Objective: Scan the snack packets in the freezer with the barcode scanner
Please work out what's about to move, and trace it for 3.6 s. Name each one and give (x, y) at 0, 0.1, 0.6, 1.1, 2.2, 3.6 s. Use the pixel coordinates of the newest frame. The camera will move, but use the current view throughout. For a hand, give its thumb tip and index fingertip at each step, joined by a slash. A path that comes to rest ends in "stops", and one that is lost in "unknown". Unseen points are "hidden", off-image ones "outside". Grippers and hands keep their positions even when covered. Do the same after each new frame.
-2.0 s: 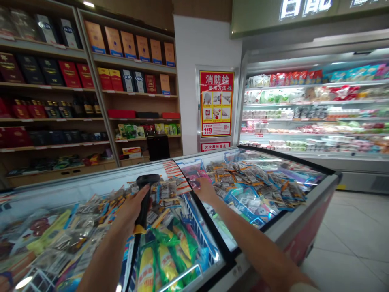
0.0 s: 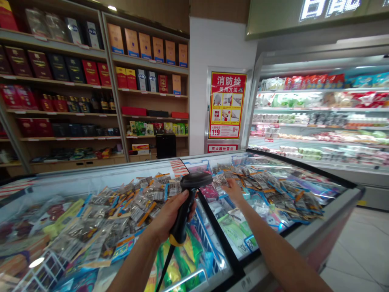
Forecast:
black and yellow barcode scanner: (186, 203) (186, 203) (184, 207) (181, 207) (177, 211) (151, 195)
clear snack packet with orange and blue edges: (220, 181) (221, 181) (223, 179) (222, 182) (222, 191) (180, 189)
left hand: (189, 192)/(196, 199) (188, 192)/(195, 199) (186, 191)/(195, 199) (185, 193)/(190, 202) (185, 204)/(184, 215) (159, 183)/(159, 195)
right hand: (222, 186)/(224, 182) (222, 186)/(225, 181) (225, 184)/(228, 178) (225, 184)/(228, 179) (225, 187)/(224, 186) (187, 187)/(191, 179)

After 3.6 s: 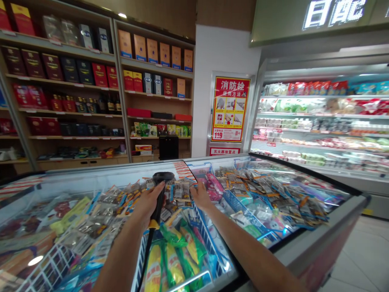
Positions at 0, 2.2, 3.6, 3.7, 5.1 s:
black and yellow barcode scanner: (159, 195) (184, 205) (160, 193) (162, 194) (178, 201)
clear snack packet with orange and blue edges: hidden (232, 188) (187, 196) (186, 199) hidden
left hand: (167, 183)/(166, 194) (191, 193)/(191, 207) (168, 182)/(167, 193) (170, 182)/(169, 193) (186, 189)/(184, 201)
right hand: (191, 188)/(195, 181) (236, 184)/(235, 180) (195, 194)/(189, 187) (195, 194)/(188, 189) unknown

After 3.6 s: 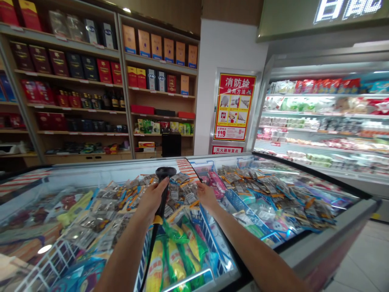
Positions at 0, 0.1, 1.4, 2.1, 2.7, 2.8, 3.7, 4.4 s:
black and yellow barcode scanner: (163, 190) (165, 190) (180, 198) (187, 201) (163, 190) (164, 191) (175, 196) (185, 201)
clear snack packet with orange and blue edges: hidden hidden hidden (226, 182) (214, 182) (210, 182) hidden hidden
left hand: (171, 178)/(169, 190) (173, 179)/(171, 190) (189, 187)/(187, 198) (194, 191)/(195, 205) (170, 178)/(169, 191) (170, 178)/(170, 191) (183, 183)/(181, 194) (193, 188)/(193, 201)

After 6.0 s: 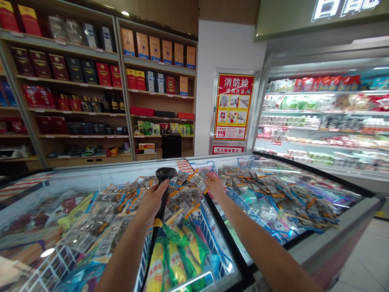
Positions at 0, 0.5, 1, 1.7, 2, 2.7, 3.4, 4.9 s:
black and yellow barcode scanner: (163, 191) (160, 192) (162, 192) (180, 199) (184, 200) (191, 203) (189, 205) (187, 203)
clear snack packet with orange and blue edges: (198, 181) (186, 185) hidden hidden hidden hidden hidden hidden
clear snack packet with orange and blue edges: hidden hidden hidden (225, 199) (229, 186) (230, 184) (228, 183) (230, 189)
left hand: (171, 180)/(170, 191) (168, 180)/(167, 191) (171, 181)/(170, 193) (188, 187)/(187, 199) (190, 188)/(191, 201) (196, 192)/(198, 208) (195, 191)/(198, 203) (196, 197)/(192, 208)
right hand: (205, 180)/(205, 174) (193, 184)/(187, 181) (219, 188)/(218, 188) (229, 199)/(233, 197) (233, 184)/(232, 184) (234, 182)/(231, 182) (233, 182)/(232, 182) (234, 185)/(233, 187)

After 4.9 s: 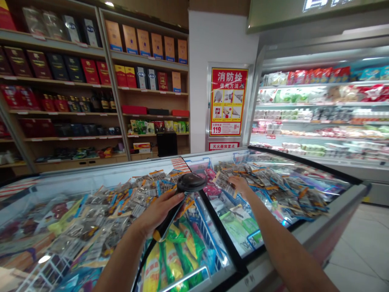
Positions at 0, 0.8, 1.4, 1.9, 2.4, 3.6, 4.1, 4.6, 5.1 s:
black and yellow barcode scanner: (177, 202) (184, 211) (156, 194) (140, 192) (157, 190) hidden (187, 198) (187, 199) (188, 180)
clear snack packet with orange and blue edges: (225, 184) (226, 186) (216, 179) hidden hidden hidden hidden hidden hidden
clear snack packet with orange and blue edges: hidden hidden hidden hidden hidden (225, 187) (223, 190) (222, 193) (216, 188)
left hand: (187, 195)/(184, 206) (192, 207)/(189, 217) (164, 182)/(165, 196) (148, 179)/(148, 190) (163, 179)/(163, 190) unknown
right hand: (228, 180)/(227, 182) (229, 182)/(227, 184) (221, 177)/(218, 174) unknown

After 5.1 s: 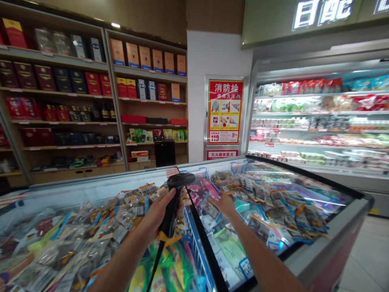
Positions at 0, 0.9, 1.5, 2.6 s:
black and yellow barcode scanner: (174, 200) (180, 210) (181, 208) (151, 195)
clear snack packet with orange and blue edges: (210, 203) (222, 190) (223, 190) (187, 204)
left hand: (177, 190)/(181, 198) (185, 199)/(189, 208) (184, 198)/(188, 208) (157, 183)/(157, 194)
right hand: (211, 198)/(218, 196) (226, 193)/(226, 187) (227, 192)/(227, 187) (194, 203)/(190, 197)

